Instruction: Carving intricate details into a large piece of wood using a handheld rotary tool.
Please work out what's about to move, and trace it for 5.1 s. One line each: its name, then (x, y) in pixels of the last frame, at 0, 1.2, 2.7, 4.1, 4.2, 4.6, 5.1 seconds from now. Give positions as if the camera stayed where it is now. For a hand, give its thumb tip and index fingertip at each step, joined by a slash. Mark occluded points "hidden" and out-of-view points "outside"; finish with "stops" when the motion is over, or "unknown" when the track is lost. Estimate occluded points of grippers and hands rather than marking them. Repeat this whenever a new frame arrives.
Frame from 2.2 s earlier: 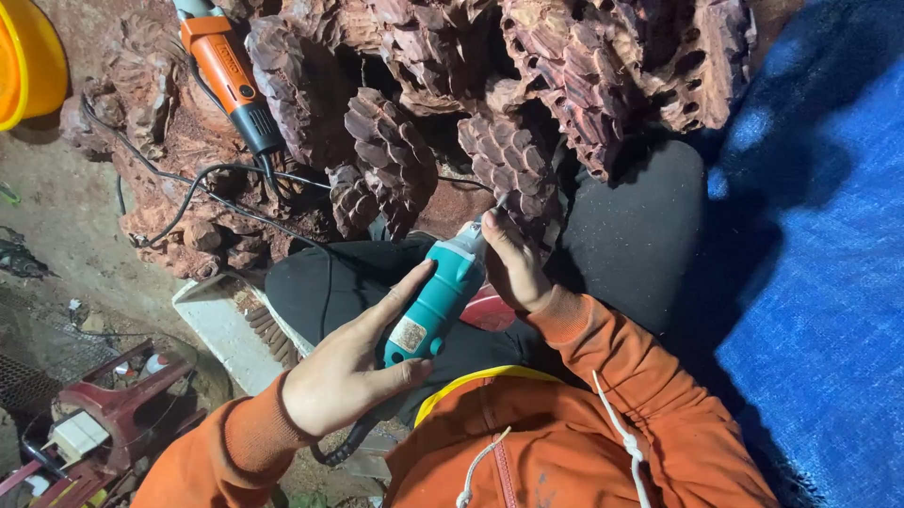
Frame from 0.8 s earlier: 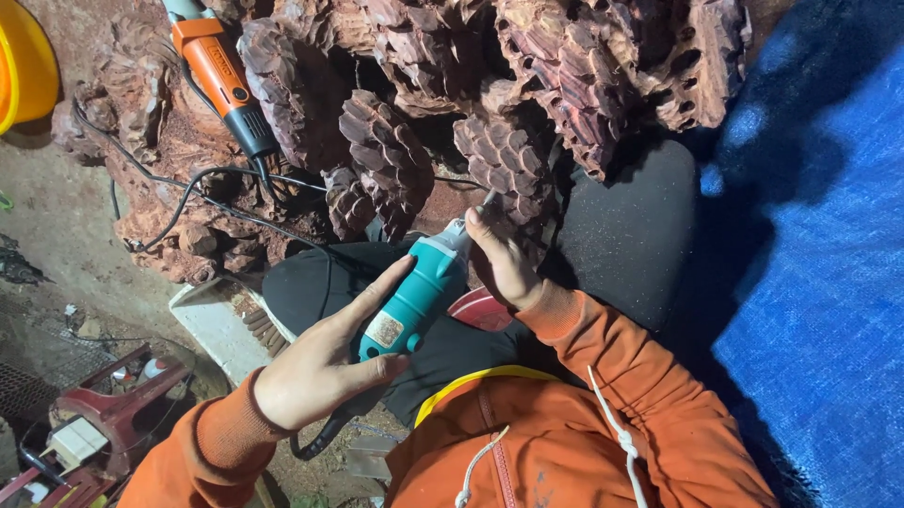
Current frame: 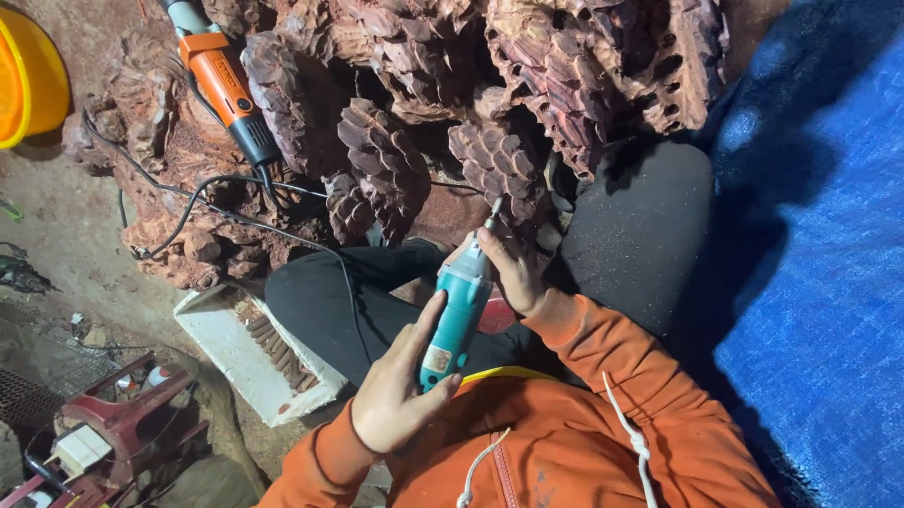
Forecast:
teal rotary tool: (456, 313) (495, 323) (516, 319) (505, 318) (499, 316) (497, 314) (472, 325)
left hand: (451, 386)/(442, 296) (502, 401)/(477, 299) (531, 393)/(495, 304) (519, 395)/(481, 297) (511, 396)/(476, 296) (517, 383)/(479, 287) (480, 406)/(452, 306)
right hand: (486, 235)/(474, 242) (519, 223)/(463, 266) (524, 226)/(487, 269) (521, 214)/(478, 269) (517, 213)/(474, 265) (502, 249)/(502, 214) (488, 229)/(478, 258)

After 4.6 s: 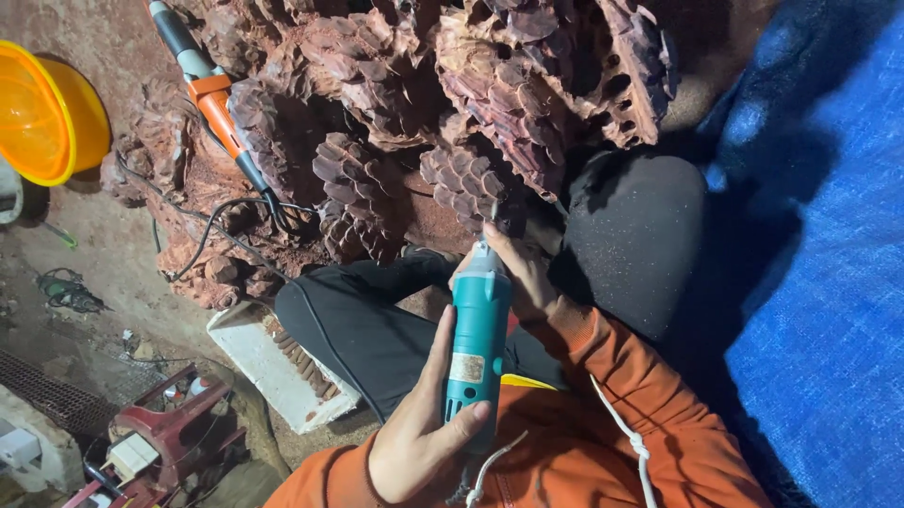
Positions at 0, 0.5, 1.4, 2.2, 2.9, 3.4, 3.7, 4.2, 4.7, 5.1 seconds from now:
teal rotary tool: (477, 333) (454, 345) (418, 327) (419, 330) (443, 426) (470, 370) (484, 360) (470, 356) (450, 351) (447, 348)
left hand: (485, 409)/(453, 310) (456, 429)/(430, 329) (405, 411)/(392, 314) (400, 415)/(396, 313) outside (499, 432)/(451, 333) (518, 412)/(463, 317) (507, 411)/(465, 311) (476, 405)/(450, 306) (469, 397)/(447, 302)
right hand: (488, 263)/(485, 230) (469, 247)/(464, 275) (441, 232)/(423, 230) (455, 232)/(446, 258) (458, 319)/(441, 355) (475, 296)/(468, 319) (493, 277)/(470, 276) (488, 276)/(458, 278) (481, 273)/(451, 273) (477, 273)/(445, 276)

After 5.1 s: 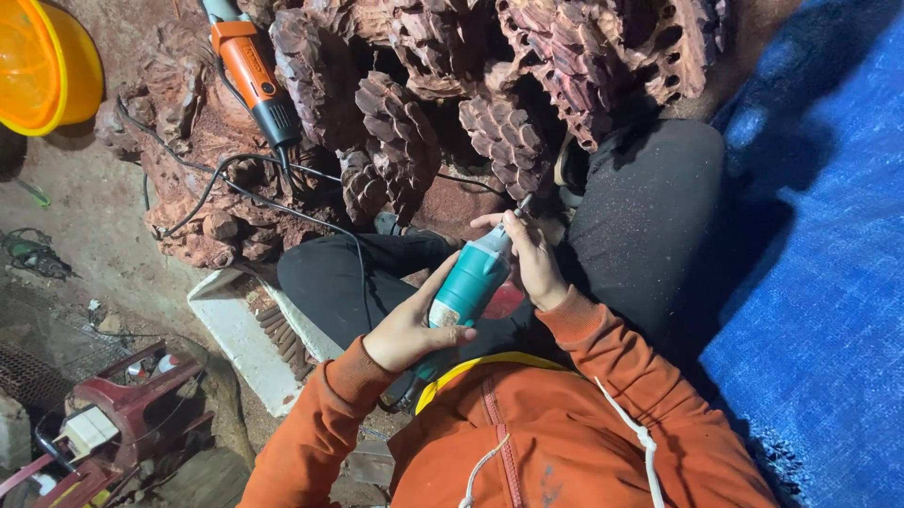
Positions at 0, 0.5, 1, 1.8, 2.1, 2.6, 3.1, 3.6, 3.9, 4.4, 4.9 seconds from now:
teal rotary tool: (465, 289) (441, 294) (468, 296) (470, 297) (469, 300) (478, 298) (467, 293) (449, 296) (460, 298) (460, 290) (460, 290)
left hand: (486, 335)/(466, 249) (454, 345)/(441, 257) (488, 341)/(457, 260) (495, 339)/(455, 260) (496, 342)/(453, 265) (497, 339)/(458, 257) (485, 334)/(455, 252) (467, 336)/(440, 253) (463, 349)/(443, 266) (475, 334)/(439, 252) (478, 334)/(436, 256)
right hand: (504, 215)/(468, 221) (478, 223)/(445, 227) (493, 226)/(471, 229) (489, 224)/(465, 223) (488, 222)/(463, 226) (504, 214)/(470, 218) (499, 212)/(462, 217) (481, 217)/(450, 221) (493, 224)/(462, 224) (486, 212)/(456, 220) (474, 211)/(450, 217)

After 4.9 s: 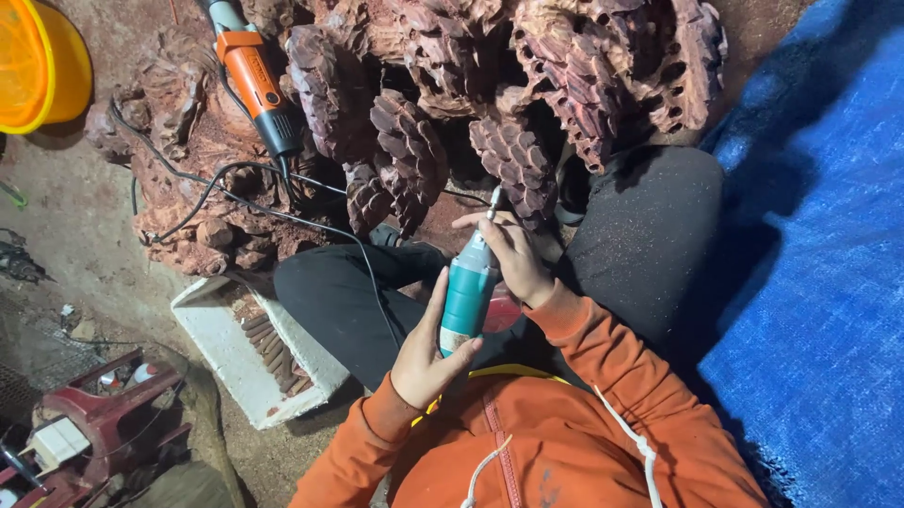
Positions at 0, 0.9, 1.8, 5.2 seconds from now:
teal rotary tool: (468, 299) (489, 313) (574, 300) hidden
black power cord: (355, 238) (355, 238) (355, 238) (205, 362)
left hand: (487, 343)/(445, 265) (499, 363)/(478, 282) (580, 334)/(571, 273) (168, 387)/(176, 380)
right hand: (483, 222)/(457, 227) (520, 251)/(489, 256) (558, 194)/(536, 219) unknown

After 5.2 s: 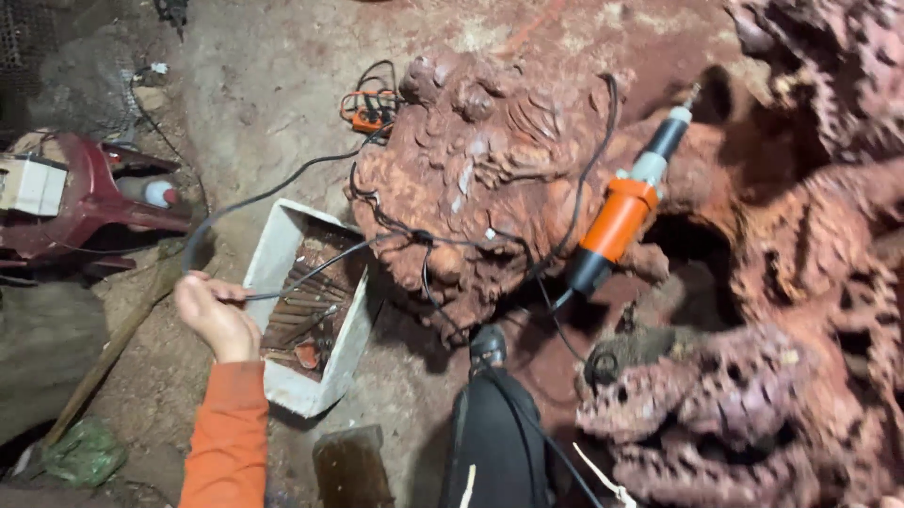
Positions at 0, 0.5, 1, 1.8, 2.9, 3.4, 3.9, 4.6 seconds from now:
black power cord: (254, 296) outside outside outside stops
left hand: (186, 276)/(201, 275) (432, 328)/(416, 310) outside outside outside outside outside outside

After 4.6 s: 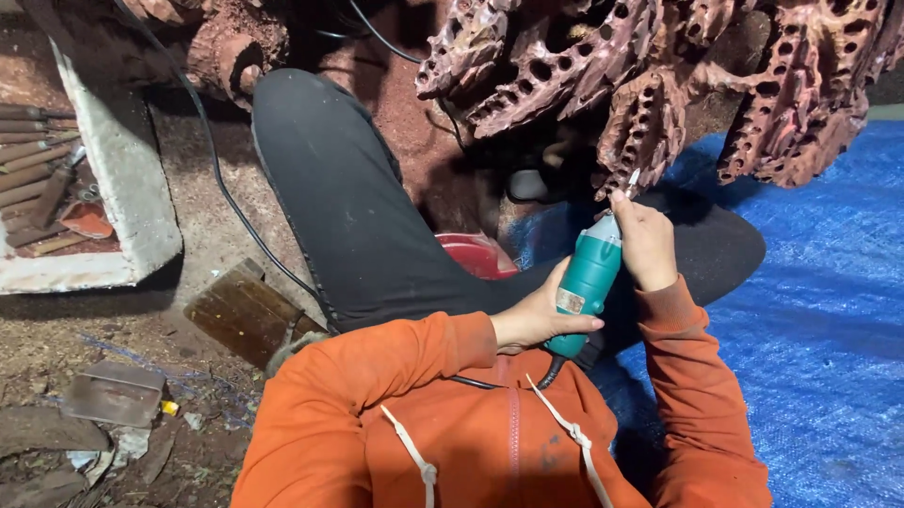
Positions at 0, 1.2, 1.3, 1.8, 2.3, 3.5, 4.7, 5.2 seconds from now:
teal rotary tool: (585, 286) (594, 280) (594, 279) (598, 278) (599, 269) (589, 271) (552, 221) (541, 208)
left hand: (614, 329)/(586, 255) (627, 327)/(601, 249) (627, 325)/(602, 247) (627, 324)/(602, 245) (628, 314)/(600, 235) (621, 316)/(596, 239) (555, 280)/(556, 177) (541, 264)/(547, 164)
right hand: (615, 194)/(605, 226) (621, 187)/(613, 230) (621, 186)/(615, 230) (630, 188)/(625, 224) (625, 172)/(616, 206) (617, 180)/(610, 226) (615, 164)/(561, 151) (610, 157)/(551, 149)

